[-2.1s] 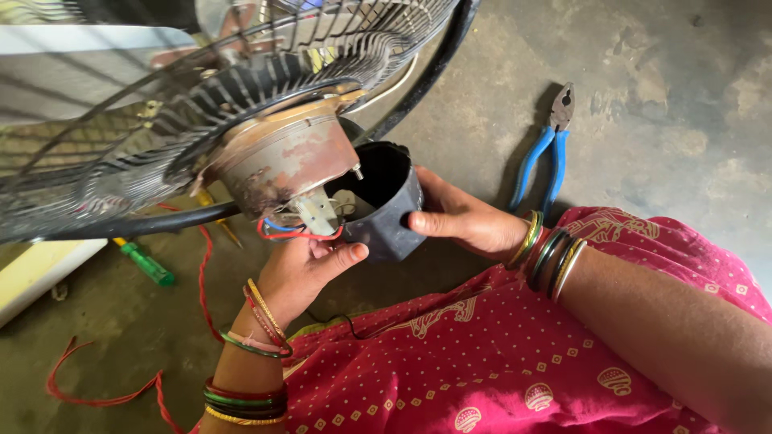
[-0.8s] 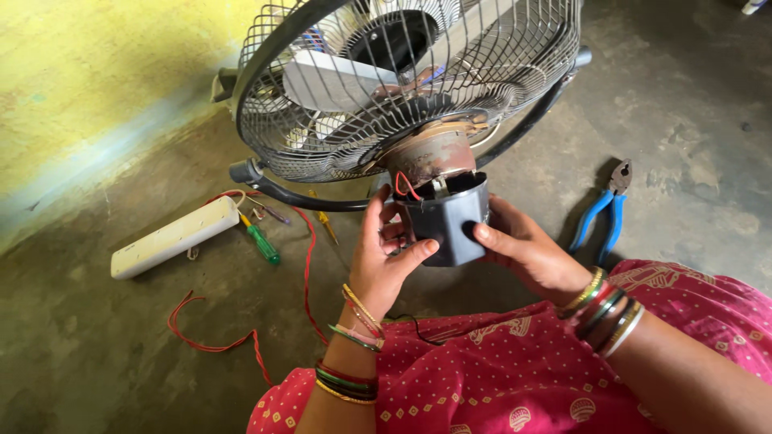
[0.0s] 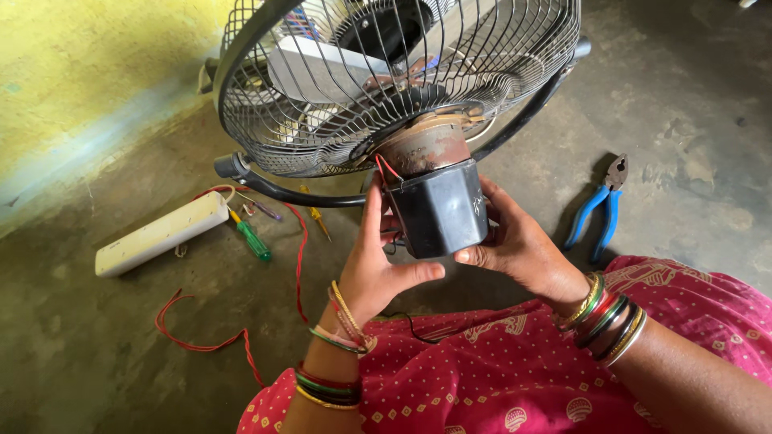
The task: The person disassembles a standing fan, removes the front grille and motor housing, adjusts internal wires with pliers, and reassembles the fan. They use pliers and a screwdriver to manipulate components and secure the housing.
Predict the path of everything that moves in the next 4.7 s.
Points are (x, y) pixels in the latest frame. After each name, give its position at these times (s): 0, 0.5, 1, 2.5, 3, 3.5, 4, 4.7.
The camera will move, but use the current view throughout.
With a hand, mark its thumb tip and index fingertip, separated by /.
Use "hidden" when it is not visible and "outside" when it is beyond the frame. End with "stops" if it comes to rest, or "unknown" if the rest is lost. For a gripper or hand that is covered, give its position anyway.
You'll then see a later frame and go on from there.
black wire-cage table fan: (398, 90) (397, 93) (395, 81) (530, 53) (544, 47) (542, 37) (551, 33) (554, 28)
black plastic motor cover: (439, 210) (436, 211) (437, 211) (532, 187) (520, 173) (525, 158) (529, 151) (521, 149)
left hand: (443, 266)/(376, 169) (442, 269)/(371, 171) (439, 265)/(373, 176) (520, 239)/(471, 146) (502, 212)/(470, 125) (512, 200)/(479, 124) (516, 186)/(486, 130) (518, 181)/(473, 145)
right hand: (458, 261)/(468, 176) (455, 267)/(471, 179) (560, 69)/(574, 28) (673, 102)/(683, 73) (708, 69)/(765, 5) outside outside outside

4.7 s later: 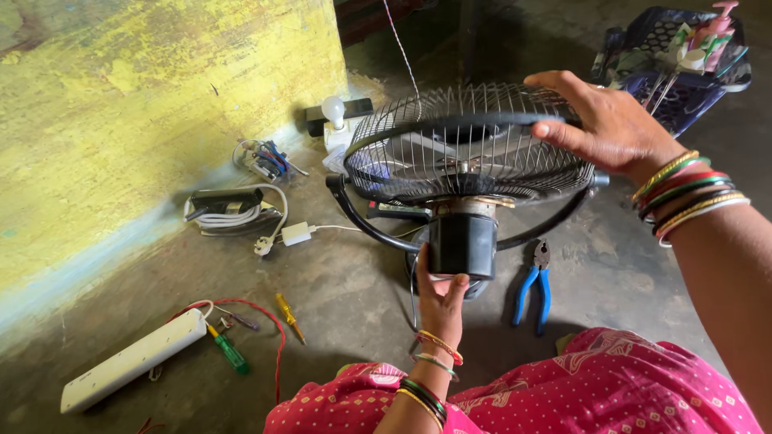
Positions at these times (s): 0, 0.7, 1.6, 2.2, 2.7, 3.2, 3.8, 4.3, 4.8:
black wire-cage table fan: (464, 163) (474, 163) (474, 180) (472, 177) (464, 178) stops
black plastic motor cover: (462, 246) (477, 208) (489, 187) (475, 192) (472, 187) (465, 186) (463, 192) (440, 182) (382, 212)
left hand: (463, 273)/(424, 245) (480, 186)/(470, 165) (493, 135)/(471, 150) (475, 156)/(468, 135) (492, 228)/(451, 152) (477, 231)/(448, 147) (477, 233)/(452, 163) (464, 214)/(395, 157) (367, 226)/(351, 206)
right hand: (536, 130)/(540, 83) (509, 57)/(505, 98) (499, 75)/(498, 126) (475, 116)/(497, 65) (482, 130)/(505, 76) (481, 128)/(506, 74) (478, 126)/(504, 70) (477, 133)/(499, 76) (503, 172)/(505, 130)

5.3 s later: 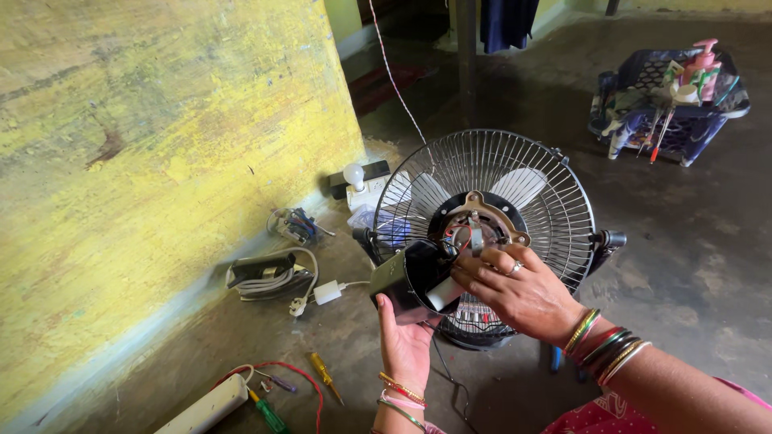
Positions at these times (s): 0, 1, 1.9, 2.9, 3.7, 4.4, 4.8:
black plastic motor cover: (413, 282) (414, 275) (411, 272) (469, 255) (481, 242) (478, 243) (475, 244)
white cylindrical capacitor: (444, 293) (523, 213) (484, 201) hidden hidden hidden hidden
left hand: (377, 298)/(404, 277) (422, 301)/(380, 269) (417, 297)/(370, 266) (486, 289)/(452, 216) (492, 283)/(474, 204) (489, 288)/(495, 204) (506, 281)/(484, 207)
right hand: (487, 295)/(455, 269) (528, 228)/(513, 212) (473, 206)/(487, 185) (501, 233)/(488, 194) (517, 203)/(548, 159) stops

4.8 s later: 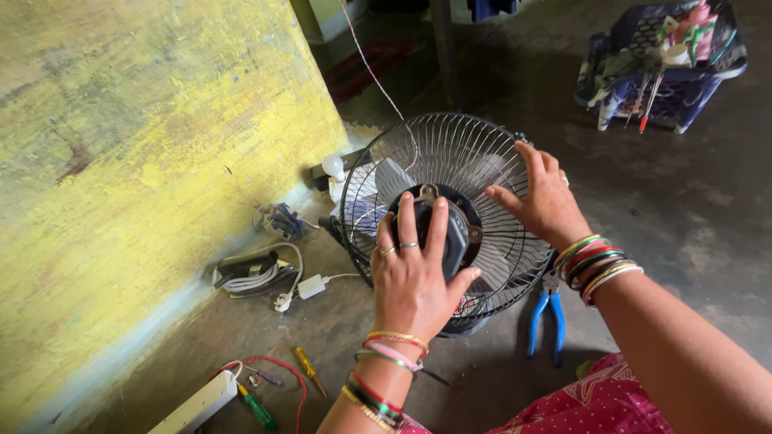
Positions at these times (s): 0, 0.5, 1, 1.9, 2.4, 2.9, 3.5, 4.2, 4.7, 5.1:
black plastic motor cover: (434, 237) (426, 242) (436, 238) (435, 236) (428, 240) (402, 251) (378, 253) (394, 251) stops
white cylindrical capacitor: hidden hidden hidden hidden hidden (468, 260) (436, 281) (468, 214) (461, 224) (458, 227)
left hand: (470, 273)/(439, 200) (467, 277)/(388, 224) (480, 263)/(401, 208) (476, 261)/(396, 204) (461, 265)/(383, 218) (407, 292)/(351, 244) (353, 282)/(339, 249) (382, 285)/(346, 242) (367, 280)/(345, 242) (369, 280)/(347, 244)
right hand: (485, 191)/(520, 137) (492, 192)/(525, 140) (501, 188)/(534, 136) (512, 186)/(544, 136) (510, 188)/(542, 135) (478, 227)/(465, 203) (439, 293)/(452, 256) (458, 234)/(461, 205) (464, 235)/(470, 207) (460, 239)/(467, 208)

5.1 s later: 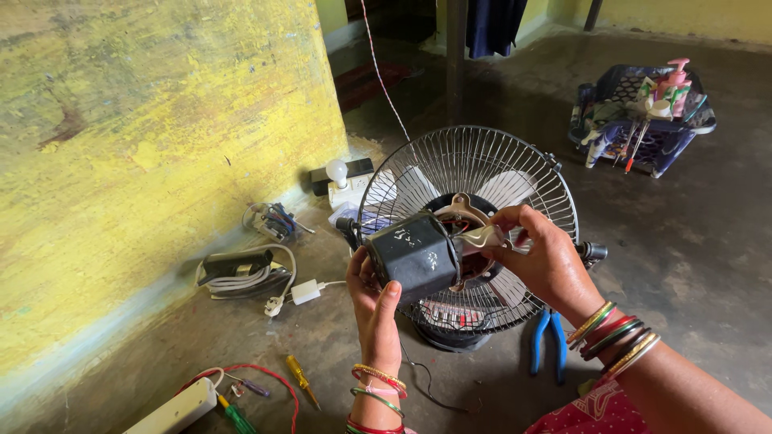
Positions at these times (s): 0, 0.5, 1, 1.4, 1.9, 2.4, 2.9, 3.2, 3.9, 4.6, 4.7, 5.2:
black plastic motor cover: (413, 258) (381, 256) (391, 257) (387, 260) (387, 259) (412, 262) (406, 264) (412, 265) (435, 254) (419, 260) (412, 260) (422, 258)
white cylindrical capacitor: (480, 239) (420, 209) (432, 229) (428, 240) (426, 237) (481, 256) (482, 247) (482, 242) (488, 243) (471, 243) (467, 243) (471, 253)
left hand: (394, 283)/(363, 247) (354, 279)/(342, 252) (368, 278)/(349, 250) (358, 278)/(347, 250) (357, 276)/(349, 251) (385, 275)/(372, 247) (382, 279)/(365, 251) (389, 283)/(366, 251) (444, 285)/(384, 244) (408, 289)/(362, 250) (401, 288)/(359, 251) (417, 284)/(371, 246)
right hand: (484, 250)/(493, 220) (420, 221)/(411, 199) (429, 242)/(420, 228) (427, 247)/(421, 232) (428, 251)/(431, 237) (485, 268)/(475, 221) (490, 272)/(488, 239) (497, 255)/(488, 227) (493, 258)/(484, 230) (486, 252)/(481, 225) (484, 243)/(477, 220) (464, 236)/(451, 224)

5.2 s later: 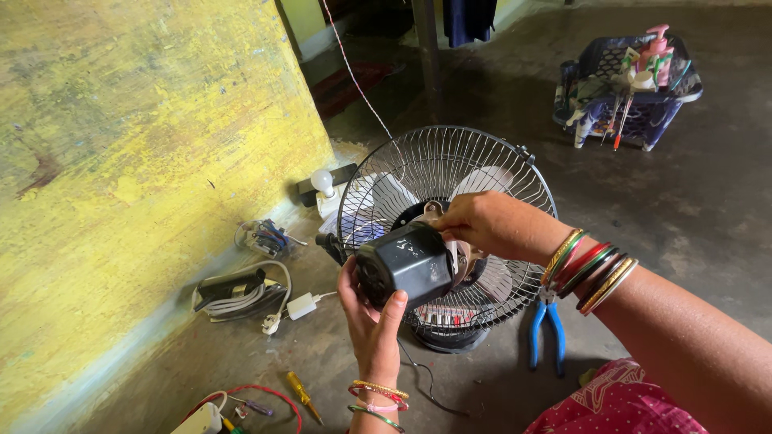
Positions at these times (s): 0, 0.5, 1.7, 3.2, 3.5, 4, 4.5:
black wire-cage table fan: (446, 231) (446, 231) (447, 221) (460, 233) stops
black plastic motor cover: (404, 265) (410, 263) (439, 268) (459, 246) stops
left hand: (399, 294)/(353, 258) (414, 292)/(360, 254) (480, 302)/(402, 250) (503, 278)/(420, 226) (511, 271)/(425, 224) (500, 274)/(422, 220) (492, 282)/(423, 224)
right hand: (443, 239)/(430, 228) (457, 237)/(448, 228) (488, 176)/(509, 120) (508, 157)/(520, 140) stops

